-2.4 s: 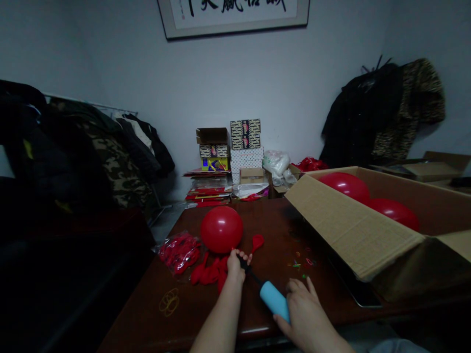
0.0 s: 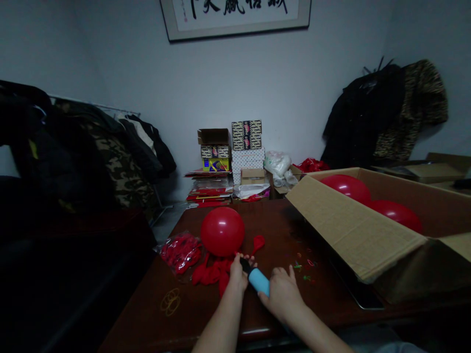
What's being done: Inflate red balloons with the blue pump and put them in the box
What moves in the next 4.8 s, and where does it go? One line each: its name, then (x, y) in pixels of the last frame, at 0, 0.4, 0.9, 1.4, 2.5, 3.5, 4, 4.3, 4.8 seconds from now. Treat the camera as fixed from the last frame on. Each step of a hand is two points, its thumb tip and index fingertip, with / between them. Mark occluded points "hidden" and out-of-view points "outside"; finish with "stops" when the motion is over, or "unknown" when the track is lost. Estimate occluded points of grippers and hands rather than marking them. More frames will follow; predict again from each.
blue hand pump: (262, 284) (265, 296) (288, 315) (274, 299) (266, 293) (278, 298) (263, 280) (262, 282) (283, 308)
left hand: (240, 253)/(241, 257) (235, 248)/(236, 254) (236, 243)/(236, 249) (237, 248)/(236, 252) (235, 249)/(236, 253) (239, 247)/(239, 251) (243, 249)/(243, 253) (242, 251)/(242, 255) (235, 246)/(235, 250)
right hand: (262, 291)/(270, 282) (267, 305)/(276, 298) (294, 330)/(299, 315) (276, 307)/(283, 298) (265, 296)/(277, 292) (282, 306)/(289, 296) (264, 286)/(272, 278) (262, 288)/(271, 280) (288, 321)/(297, 312)

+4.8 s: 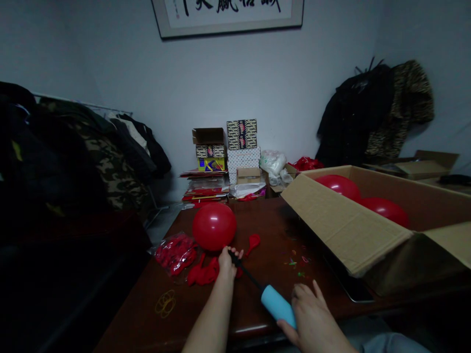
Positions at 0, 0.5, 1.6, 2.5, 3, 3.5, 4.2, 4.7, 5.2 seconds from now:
blue hand pump: (277, 305) (276, 304) (254, 279) (277, 303) (273, 295) (263, 283) (255, 283) (276, 309) (268, 300)
right hand: (282, 317)/(290, 308) (281, 314)/(287, 305) (254, 283)/(263, 273) (286, 322)/(290, 307) (279, 308)/(284, 295) (265, 290)/(272, 281) (256, 295)/(267, 285) (286, 335)/(292, 316) (273, 317)/(280, 306)

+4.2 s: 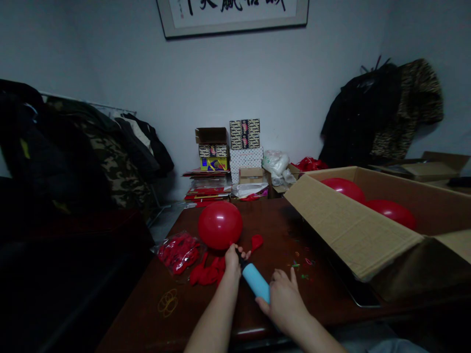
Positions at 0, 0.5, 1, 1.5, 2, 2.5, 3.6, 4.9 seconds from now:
blue hand pump: (258, 284) (279, 311) (271, 302) (257, 284) (256, 281) (277, 311) (262, 281) (279, 303)
left hand: (236, 243)/(236, 247) (231, 243)/(231, 246) (230, 244)/(231, 248) (233, 247)/(234, 252) (235, 248)/(235, 251) (227, 244)/(228, 248) (239, 250)/(238, 252) (230, 240)/(229, 242)
right hand: (259, 297)/(270, 287) (290, 339)/(296, 319) (277, 320)/(284, 309) (258, 294)/(267, 284) (257, 287)/(268, 282) (287, 332)/(295, 321) (265, 293)/(272, 283) (288, 321)/(295, 307)

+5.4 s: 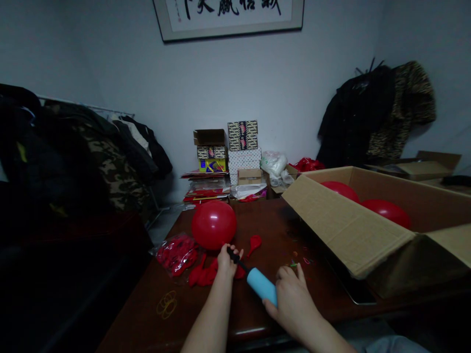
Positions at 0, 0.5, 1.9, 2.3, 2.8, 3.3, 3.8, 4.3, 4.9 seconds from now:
blue hand pump: (263, 287) (250, 277) (270, 292) (259, 279) (265, 296) (280, 307) (269, 288) (255, 278) (276, 312)
right hand: (266, 298)/(275, 288) (249, 285)/(260, 275) (276, 305)/(283, 294) (261, 287)/(270, 278) (269, 308)/(277, 298) (290, 328)/(294, 311) (272, 300)/(281, 286) (256, 291)/(264, 277) (283, 336)/(290, 314)

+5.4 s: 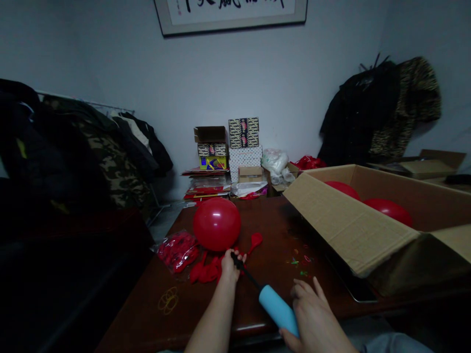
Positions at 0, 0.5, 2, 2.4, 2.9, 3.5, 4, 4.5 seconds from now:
blue hand pump: (277, 308) (264, 291) (273, 302) (264, 290) (254, 279) (278, 310) (276, 306) (265, 292)
right hand: (284, 329)/(291, 311) (265, 304)/(275, 288) (279, 322)/(286, 302) (266, 303)/(276, 285) (254, 290)/(264, 275) (285, 335)/(291, 312) (282, 327)/(289, 308) (266, 307)/(275, 291)

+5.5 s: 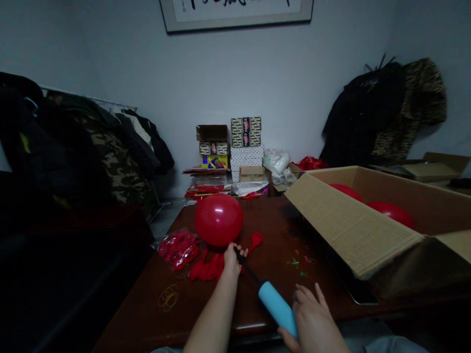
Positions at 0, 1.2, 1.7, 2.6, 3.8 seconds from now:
blue hand pump: (276, 306) (258, 284) (253, 281) (277, 305) (261, 289)
right hand: (282, 327)/(290, 310) (259, 295)/(268, 279) (253, 292)/(264, 280) (283, 323)/(289, 306) (263, 301)/(273, 290)

